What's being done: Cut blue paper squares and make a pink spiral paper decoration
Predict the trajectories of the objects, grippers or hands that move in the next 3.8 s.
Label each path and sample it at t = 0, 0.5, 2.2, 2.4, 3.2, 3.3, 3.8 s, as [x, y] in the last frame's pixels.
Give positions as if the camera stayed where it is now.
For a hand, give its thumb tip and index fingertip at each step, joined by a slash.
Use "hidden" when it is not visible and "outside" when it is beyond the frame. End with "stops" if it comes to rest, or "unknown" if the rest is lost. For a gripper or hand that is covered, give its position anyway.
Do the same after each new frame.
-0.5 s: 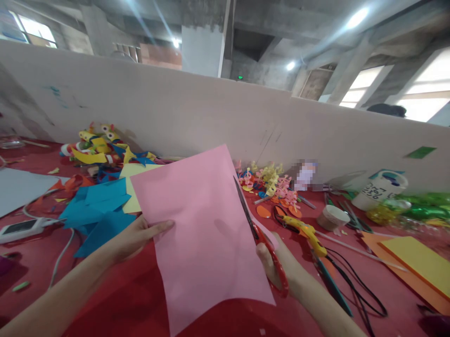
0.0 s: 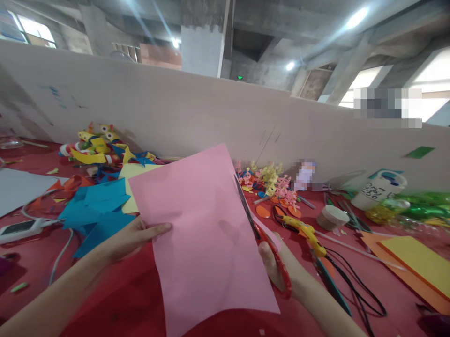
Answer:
large pink paper sheet: [204, 236] [205, 241] [205, 238] [205, 238] [203, 254] [202, 250] [192, 251]
scissors with red and yellow handles: [257, 233] [258, 234] hidden hidden [250, 249] [250, 248] [245, 256]
left hand: [172, 225]/[177, 220] [175, 229]/[182, 221] [175, 229]/[182, 220] [177, 229]/[182, 222] [169, 175]/[177, 153] [184, 191]/[188, 172] [187, 189]/[193, 186]

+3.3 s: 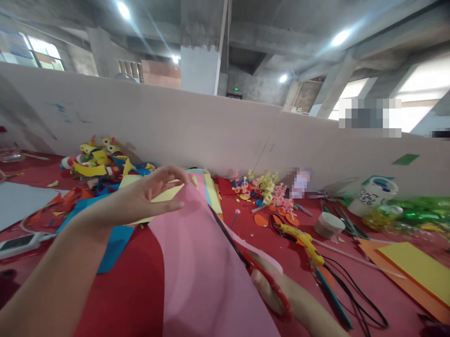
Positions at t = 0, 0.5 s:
large pink paper sheet: [200, 262] [191, 263]
left hand: [183, 204]/[188, 185] [187, 201]/[192, 198]
right hand: [245, 273]/[227, 272] [244, 294]/[225, 261]

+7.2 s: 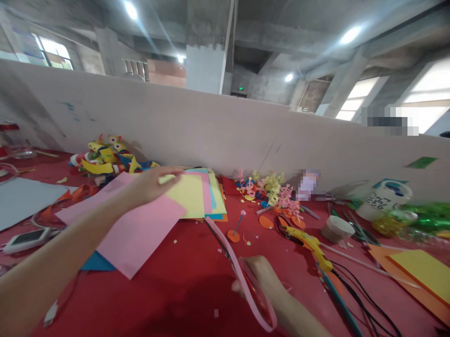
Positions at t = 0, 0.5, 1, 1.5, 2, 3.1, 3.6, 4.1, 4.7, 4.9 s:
scissors with red and yellow handles: [236, 262] [239, 266] [298, 260] [280, 235] stops
thin pink paper strip: [250, 298] [248, 273] [238, 301] [278, 325] [294, 290] [277, 299] stops
blue stick on a round orange base: [238, 225] [238, 225] [238, 225] [238, 225] [238, 225] [232, 216] stops
yellow hot glue gun: [310, 243] [310, 243] [310, 243] [310, 243] [310, 243] [307, 234] [289, 214] [264, 219] [262, 222] [261, 222]
left hand: [182, 178]/[184, 175] [211, 222]/[209, 230] [198, 238]/[203, 248] [234, 255]/[237, 260] [234, 227]/[232, 223] [234, 221]/[234, 219] [233, 219]/[233, 218] [235, 221]/[233, 213] stops
right hand: [225, 286]/[249, 286] [224, 290]/[244, 285] [304, 270]/[308, 273] [261, 238]/[260, 241] [256, 253]/[253, 259] [308, 244]/[320, 250] [277, 223]/[274, 219] [256, 230]/[255, 230] [254, 233]/[254, 234] [255, 233]/[255, 235]

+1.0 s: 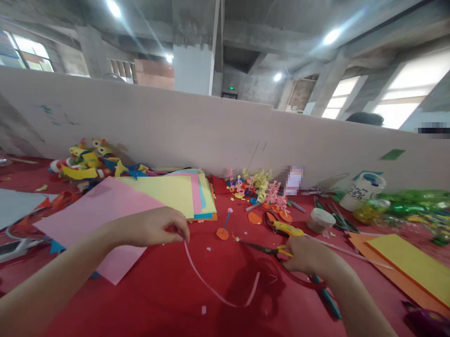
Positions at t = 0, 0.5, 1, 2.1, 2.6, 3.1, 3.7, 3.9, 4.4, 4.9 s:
scissors with red and yellow handles: [278, 253] [260, 230] stops
thin pink paper strip: [219, 297] [259, 316] [273, 282] [262, 292] stops
blue stick on a round orange base: [226, 223] [226, 223] [226, 223] [220, 215] stops
yellow hot glue gun: [290, 230] [290, 230] [290, 230] [291, 228] [270, 210] [247, 216] stops
left hand: [182, 239]/[188, 249] [219, 253]/[222, 258] [221, 226]/[220, 222] [221, 220]/[222, 218] [220, 219]/[221, 217] [222, 220]/[220, 213] stops
right hand: [288, 262]/[292, 265] [248, 235]/[247, 237] [239, 249]/[237, 256] [293, 237]/[304, 242] [261, 220]/[259, 215] [243, 227]/[242, 228] [241, 230]/[242, 231] [241, 231]/[242, 233] [242, 229]/[242, 231] [242, 229]/[244, 234]

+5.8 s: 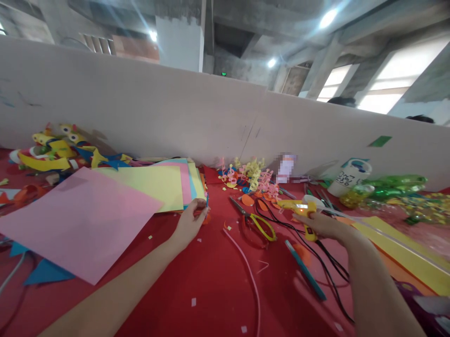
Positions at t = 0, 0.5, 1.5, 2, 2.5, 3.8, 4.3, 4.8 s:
thin pink paper strip: [254, 281] [254, 281] [268, 290] [266, 290] [269, 283] [270, 288] [269, 286] [260, 281]
blue stick on a round orange base: [207, 208] [207, 208] [222, 222] [222, 222] [223, 222] [224, 223] [224, 220] [221, 215]
yellow hot glue gun: [300, 210] [299, 224] stops
left hand: [208, 209]/[206, 206] [208, 209]/[206, 208] [223, 224]/[222, 221] [223, 224]/[223, 221] [223, 224]/[225, 220] [223, 225]/[224, 224] [223, 224]/[223, 226] [221, 220]/[222, 221]

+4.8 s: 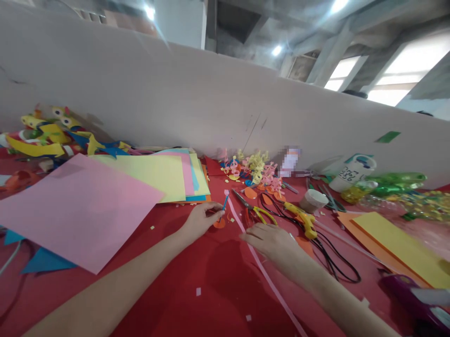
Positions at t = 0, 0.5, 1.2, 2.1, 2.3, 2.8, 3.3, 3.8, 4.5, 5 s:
thin pink paper strip: [264, 271] [202, 228] [232, 191] [233, 208] [241, 222] [232, 235] [219, 201] [239, 208] stops
blue stick on a round orange base: [224, 207] [219, 220] [229, 210] [228, 205] [226, 203] [230, 210] [237, 218] [239, 220] [236, 213] [235, 213]
left hand: [224, 212]/[224, 213] [227, 220]/[230, 225] [226, 215]/[230, 215] [225, 212]/[228, 204] [223, 209]/[226, 203] [228, 215]/[227, 212] [234, 223]/[234, 219] [237, 226]/[235, 222] [234, 222]/[234, 217] [234, 222]/[232, 210]
right hand: [253, 241]/[239, 241] [217, 215]/[218, 221] [239, 205]/[242, 194] [241, 217]/[241, 217] [244, 220]/[240, 217] [236, 227]/[228, 228] [226, 204]/[225, 204] [231, 203]/[237, 199] [238, 213]/[239, 214] [238, 216]/[236, 215]

